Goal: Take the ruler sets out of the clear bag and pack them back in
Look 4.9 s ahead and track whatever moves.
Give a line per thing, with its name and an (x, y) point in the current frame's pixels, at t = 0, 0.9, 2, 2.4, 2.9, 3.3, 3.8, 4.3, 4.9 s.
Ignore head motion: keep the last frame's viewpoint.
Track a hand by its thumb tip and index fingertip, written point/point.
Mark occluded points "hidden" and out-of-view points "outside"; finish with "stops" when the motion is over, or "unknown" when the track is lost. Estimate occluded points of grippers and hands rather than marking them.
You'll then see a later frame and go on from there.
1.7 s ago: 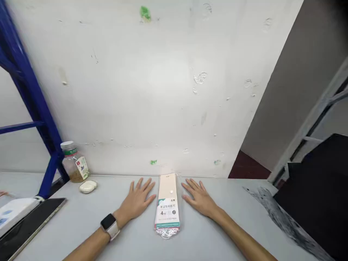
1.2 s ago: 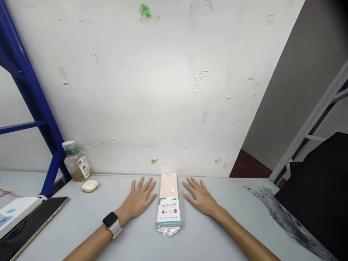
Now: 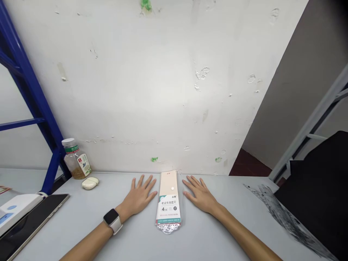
ruler set card with teal trim: (169, 196) (169, 196) (168, 197) (182, 195) (196, 200) (196, 199) (205, 224) stops
clear plastic bag: (169, 201) (169, 201) (169, 200) (153, 196) (143, 201) (141, 209) stops

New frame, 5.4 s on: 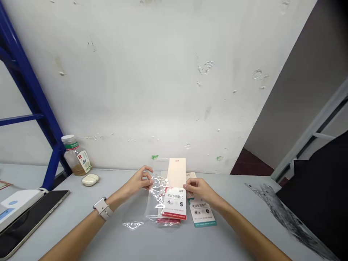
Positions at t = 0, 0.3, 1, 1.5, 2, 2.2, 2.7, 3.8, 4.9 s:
ruler set card with red trim: (176, 188) (196, 194) (195, 196) (196, 193) (196, 193) (196, 193) (196, 193) (196, 193) hidden
ruler set card with red trim: hidden (169, 196) (169, 196) (168, 196) (170, 195) (170, 194) (173, 189) (195, 186) (199, 193)
clear plastic bag: (158, 190) (142, 195) (140, 202) (140, 202) (140, 202) (140, 202) (140, 202) hidden hidden
clear plastic bag: hidden (169, 200) (169, 200) (168, 200) (171, 197) (170, 196) (167, 191) (142, 188) (141, 203)
left hand: (155, 181)/(152, 175) (141, 184)/(141, 181) (140, 186)/(140, 185) (165, 197)/(166, 192) (161, 187)/(161, 186) (161, 188)/(160, 187) (159, 185)/(158, 187) (142, 173)/(143, 175) (161, 201)/(162, 195)
right hand: (183, 186)/(189, 192) (201, 191)/(209, 195) (195, 183)/(200, 188) (177, 196)/(179, 198) (179, 192)/(180, 197) (179, 191)/(180, 196) (181, 187)/(183, 192) (199, 182)/(203, 187) (182, 195)/(180, 199)

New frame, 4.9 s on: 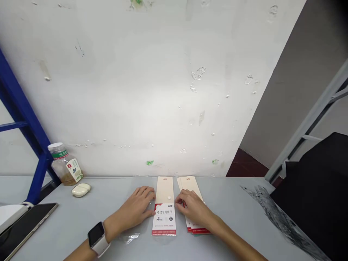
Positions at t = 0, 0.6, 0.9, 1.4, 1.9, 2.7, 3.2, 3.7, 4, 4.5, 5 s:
ruler set card with red trim: (164, 204) (166, 197) (170, 194) (175, 194) (198, 201) (187, 205) (184, 207) (184, 208) (181, 206) (181, 204) (179, 202)
clear plastic bag: (164, 208) (166, 200) (158, 198) (154, 198) (134, 204) (149, 212) (154, 213) stops
left hand: (156, 211)/(157, 204) (157, 194)/(154, 194) (153, 193)/(149, 193) (150, 191)/(147, 191) (127, 190)/(125, 191) (143, 189)/(139, 197) (152, 193)/(151, 188) unknown
right hand: (178, 203)/(176, 208) (174, 198)/(174, 202) (179, 193)/(181, 197) (181, 194)/(184, 197) (203, 202)/(207, 193) (194, 190)/(194, 190) (185, 201)/(182, 189) (173, 224)/(170, 195) (183, 250)/(170, 202) (185, 245)/(173, 219) (176, 243)/(167, 209)

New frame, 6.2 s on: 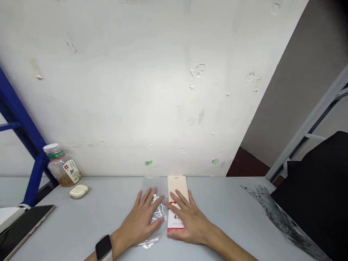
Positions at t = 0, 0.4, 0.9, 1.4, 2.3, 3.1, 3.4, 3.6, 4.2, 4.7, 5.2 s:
ruler set card with red trim: (178, 203) (178, 203) (178, 203) (178, 203) (178, 203) (178, 203) (178, 203) (179, 204) (188, 205) (175, 221) (173, 225)
clear plastic bag: (154, 212) (154, 212) (154, 212) (154, 212) (154, 212) (154, 212) (151, 213) (152, 212) (151, 215) (151, 225) (151, 230)

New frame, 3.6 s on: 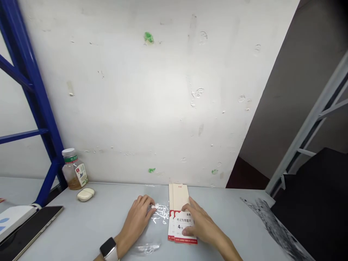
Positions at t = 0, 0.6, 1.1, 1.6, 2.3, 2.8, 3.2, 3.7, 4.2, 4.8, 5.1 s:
ruler set card with red trim: hidden (181, 202) (181, 202) (181, 202) (181, 202) (181, 202) (181, 202) (182, 212) (180, 218) (177, 225) (177, 226)
ruler set card with red trim: (181, 212) (189, 212) (177, 227) (175, 229) (160, 230) (162, 221) (131, 209) (125, 211) stops
clear plastic bag: hidden hidden hidden hidden hidden hidden (152, 218) (152, 218) (154, 222) (155, 226) (156, 227)
clear plastic bag: (155, 217) (154, 219) (155, 227) (155, 230) (159, 232) (162, 223) (131, 212) (124, 213) stops
left hand: (155, 207)/(155, 210) (155, 214)/(156, 217) (159, 214)/(160, 222) (162, 218)/(161, 225) (165, 220)/(165, 227) (158, 206)/(155, 205) (132, 195)/(132, 193) (139, 202)/(140, 200) (157, 216)/(159, 216) (157, 211)/(157, 219) (156, 212)/(157, 221)
right hand: (188, 235)/(183, 216) (193, 204)/(197, 190) (180, 217)/(182, 203) (180, 218)/(181, 206) (171, 227)/(173, 233) (172, 218)/(173, 223) (184, 218)/(181, 222) (184, 239)/(184, 217) unknown

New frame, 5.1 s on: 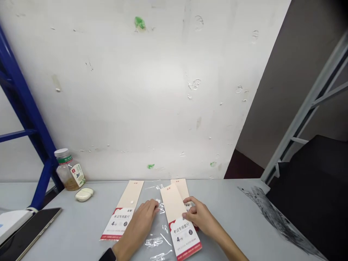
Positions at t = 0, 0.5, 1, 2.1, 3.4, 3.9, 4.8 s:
ruler set card with red trim: hidden hidden hidden (182, 205) (187, 208) (179, 215) (176, 221)
ruler set card with red trim: (179, 219) (166, 218) (158, 218) (127, 208) stops
clear plastic bag: hidden hidden hidden (153, 213) (156, 223) (156, 223) (156, 227)
clear plastic bag: (157, 220) (154, 225) (158, 221) (127, 210) stops
left hand: (157, 207)/(158, 215) (162, 213)/(163, 219) (163, 212)/(165, 218) (127, 199)/(127, 197) (159, 214)/(160, 219) (158, 209)/(162, 213) (161, 212)/(164, 217)
right hand: (184, 215)/(184, 207) (175, 220)/(174, 211) (166, 226)/(169, 210) (189, 227)/(189, 206) (191, 207)/(190, 193) (184, 216)/(184, 194) (182, 219)/(178, 200)

